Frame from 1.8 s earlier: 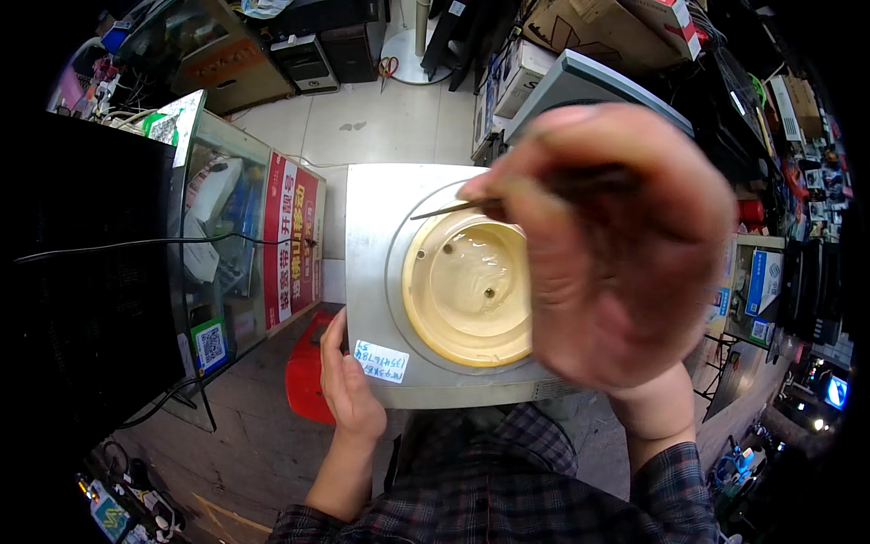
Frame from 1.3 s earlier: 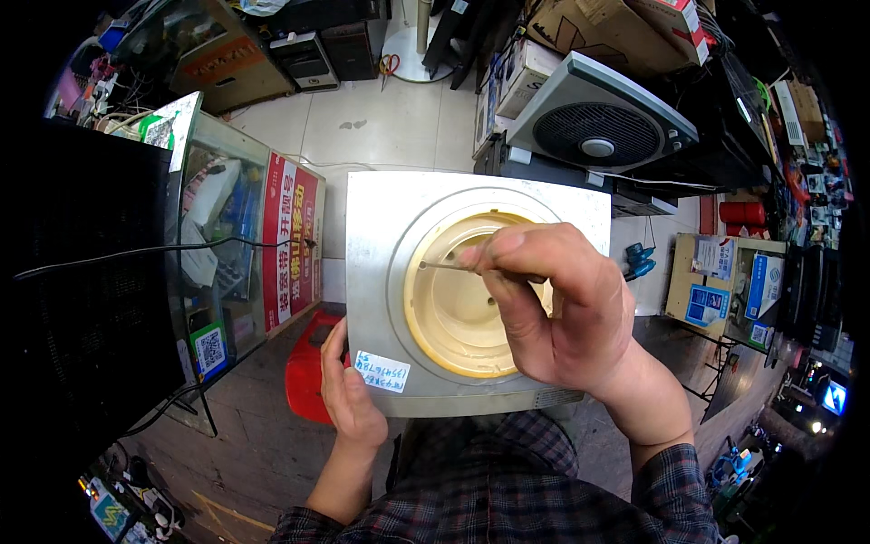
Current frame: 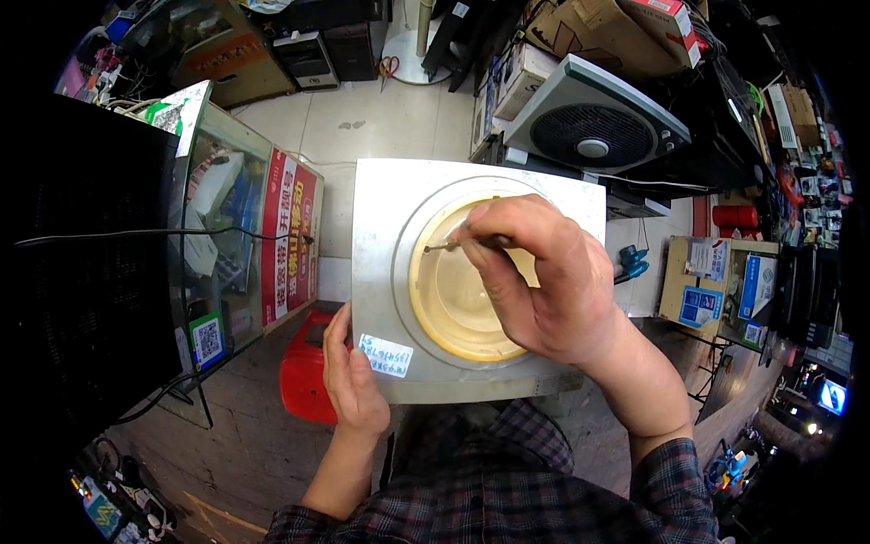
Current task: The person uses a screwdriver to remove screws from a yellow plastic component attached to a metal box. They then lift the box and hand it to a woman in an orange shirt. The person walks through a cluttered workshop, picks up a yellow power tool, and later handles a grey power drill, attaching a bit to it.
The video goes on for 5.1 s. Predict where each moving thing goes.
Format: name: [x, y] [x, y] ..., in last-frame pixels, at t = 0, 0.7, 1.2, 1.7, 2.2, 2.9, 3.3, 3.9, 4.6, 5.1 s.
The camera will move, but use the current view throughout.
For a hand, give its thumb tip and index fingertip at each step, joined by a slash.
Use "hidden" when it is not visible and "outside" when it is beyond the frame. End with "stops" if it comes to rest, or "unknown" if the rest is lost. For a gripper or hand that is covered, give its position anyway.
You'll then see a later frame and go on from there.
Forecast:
thin metal screwdriver: [466, 243] [443, 228] [446, 238] [486, 245] [495, 250] [482, 243] [497, 245] [457, 246] [436, 243] [441, 232]
right hand: [463, 253]/[477, 220] [445, 234]/[436, 208] [447, 245]/[440, 218] [520, 235]/[516, 170] [523, 260]/[524, 232] [492, 255]/[497, 228] [502, 269]/[515, 233] [476, 281]/[474, 237] [445, 261]/[432, 234] [439, 250]/[430, 231]

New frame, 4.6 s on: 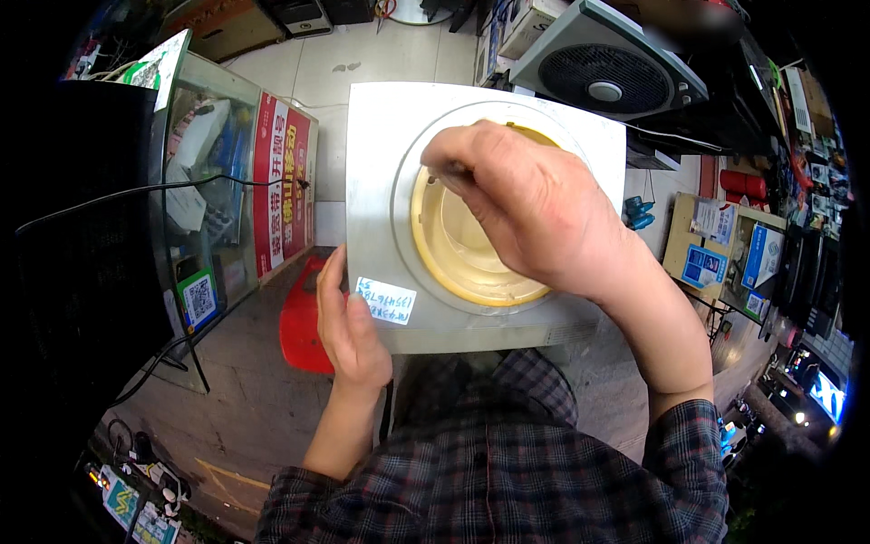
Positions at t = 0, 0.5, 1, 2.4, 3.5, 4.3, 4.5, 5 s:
thin metal screwdriver: [443, 169] [450, 155] [455, 168] [514, 185] hidden hidden hidden hidden
silver water dispenser with yellow basin: [476, 231] [476, 231] [476, 231] [476, 231] [483, 219] [478, 209] stops
left hand: [354, 298]/[340, 248] [356, 297]/[342, 247] [353, 297]/[343, 247] [349, 298]/[339, 249] [332, 305]/[348, 267] [319, 284]/[346, 255] [321, 282]/[347, 247] [442, 402]/[428, 371]
right hand: [454, 190]/[439, 157] [447, 177]/[437, 152] [451, 186]/[444, 168] [552, 192]/[552, 158] [604, 290]/[597, 274] [589, 266]/[586, 240] [601, 258]/[592, 233] [480, 396]/[479, 386]

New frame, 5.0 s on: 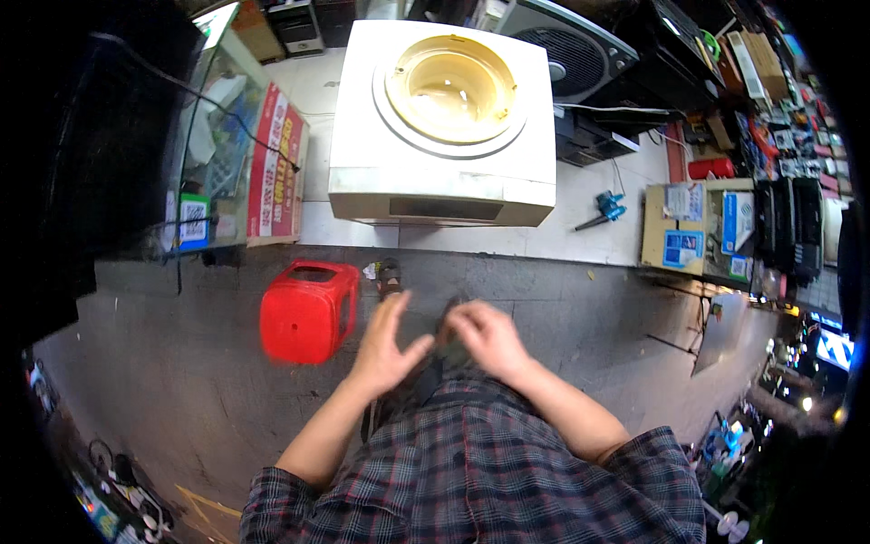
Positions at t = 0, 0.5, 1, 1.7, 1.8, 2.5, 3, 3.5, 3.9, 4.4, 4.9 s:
left hand: [419, 331]/[404, 295] [381, 355]/[372, 348] [223, 249]/[221, 236] [214, 264]/[214, 243] [214, 265]/[214, 244] [212, 283]/[211, 264] [209, 287]/[211, 266] [210, 292]/[210, 270] [213, 276]/[212, 256] [211, 253]/[211, 238] [197, 244]/[197, 234]
right hand: [460, 319]/[458, 315] [490, 361]/[487, 344] [522, 224]/[514, 197] [437, 9]/[435, 16] [435, 16]/[432, 18] [416, 36]/[414, 44] [419, 35]/[410, 35] [420, 41]/[415, 40] [403, 35]/[388, 39] [411, 13]/[405, 28] [512, 52]/[505, 72]

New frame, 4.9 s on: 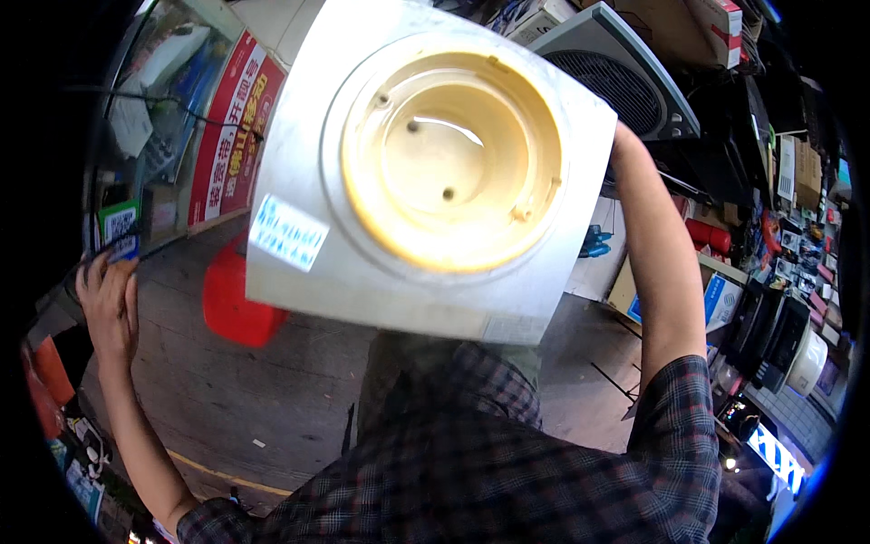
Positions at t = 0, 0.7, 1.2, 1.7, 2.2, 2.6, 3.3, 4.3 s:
left hand: [123, 277]/[123, 260] [129, 309]/[126, 286] [132, 302]/[128, 280] [132, 278]/[126, 276] [317, 381]/[326, 374] [401, 470]/[396, 465] [403, 448]/[402, 446] [414, 454]/[410, 453]
right hand: [557, 82]/[537, 98] [448, 112]/[448, 133] [441, 116]/[446, 128] [513, 100]/[508, 109] [532, 332]/[535, 320] [491, 386]/[492, 376] [488, 425]/[489, 415] [510, 434]/[509, 425]

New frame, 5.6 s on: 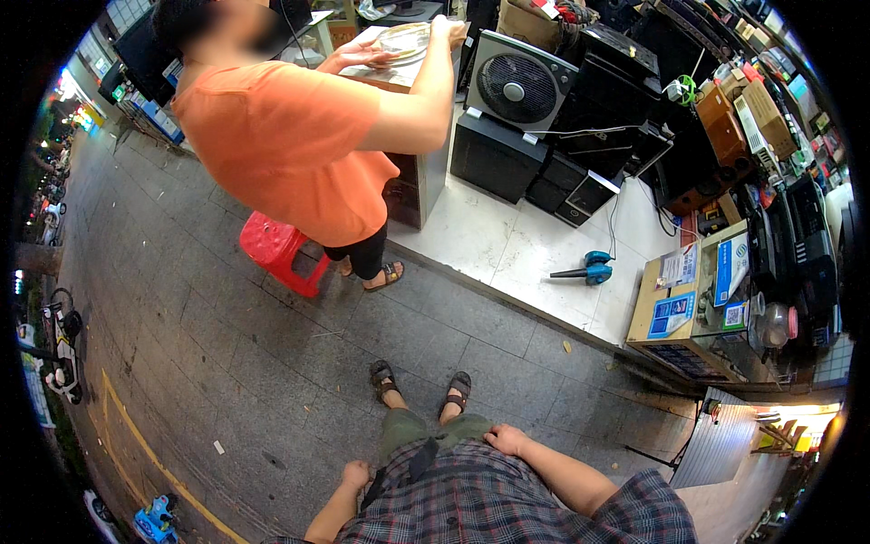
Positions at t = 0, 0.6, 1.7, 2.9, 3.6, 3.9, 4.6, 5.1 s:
left hand: [367, 463]/[367, 467] [364, 471]/[363, 470] [357, 430]/[354, 432] [373, 415]/[369, 412] [429, 442]/[425, 436] [411, 447]/[411, 444] [313, 455]/[316, 466] [310, 371]/[313, 390]
right hand: [485, 436]/[489, 436] [485, 435]/[488, 434] [486, 434]/[489, 433] [488, 437]/[491, 436] [438, 434]/[443, 440] [419, 434]/[426, 438] [415, 297]/[427, 303] [414, 126]/[436, 127]

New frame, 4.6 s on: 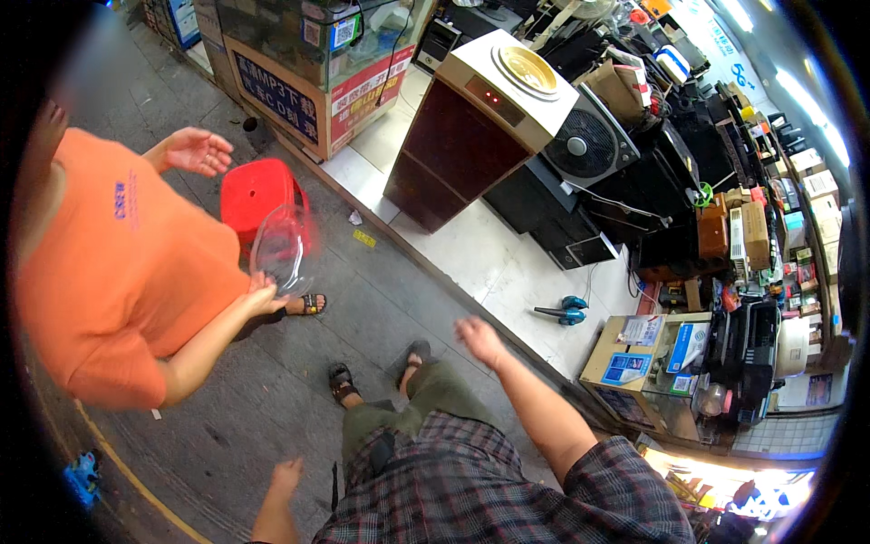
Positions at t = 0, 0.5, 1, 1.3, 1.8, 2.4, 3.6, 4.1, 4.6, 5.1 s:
dark red water dispenser door: [459, 144] [459, 144] [459, 144] [462, 143] [447, 154] [359, 158] [413, 159] [457, 140] stops
left hand: [299, 460]/[300, 471] [323, 378]/[321, 398] [311, 313]/[310, 333] [283, 281]/[281, 303] [304, 268]/[311, 284] [328, 182]/[317, 187] [430, 212]/[410, 188] [485, 178]/[481, 157] [336, 306]/[323, 310] [257, 293]/[267, 300]
right hand: [458, 323]/[461, 328] [518, 163]/[526, 166] [526, 163]/[532, 172] [529, 164]/[534, 175] [461, 202]/[485, 202] [414, 181]/[410, 185] [401, 437]/[401, 442] [396, 430]/[396, 436] [432, 386]/[428, 388] [417, 353]/[419, 346]

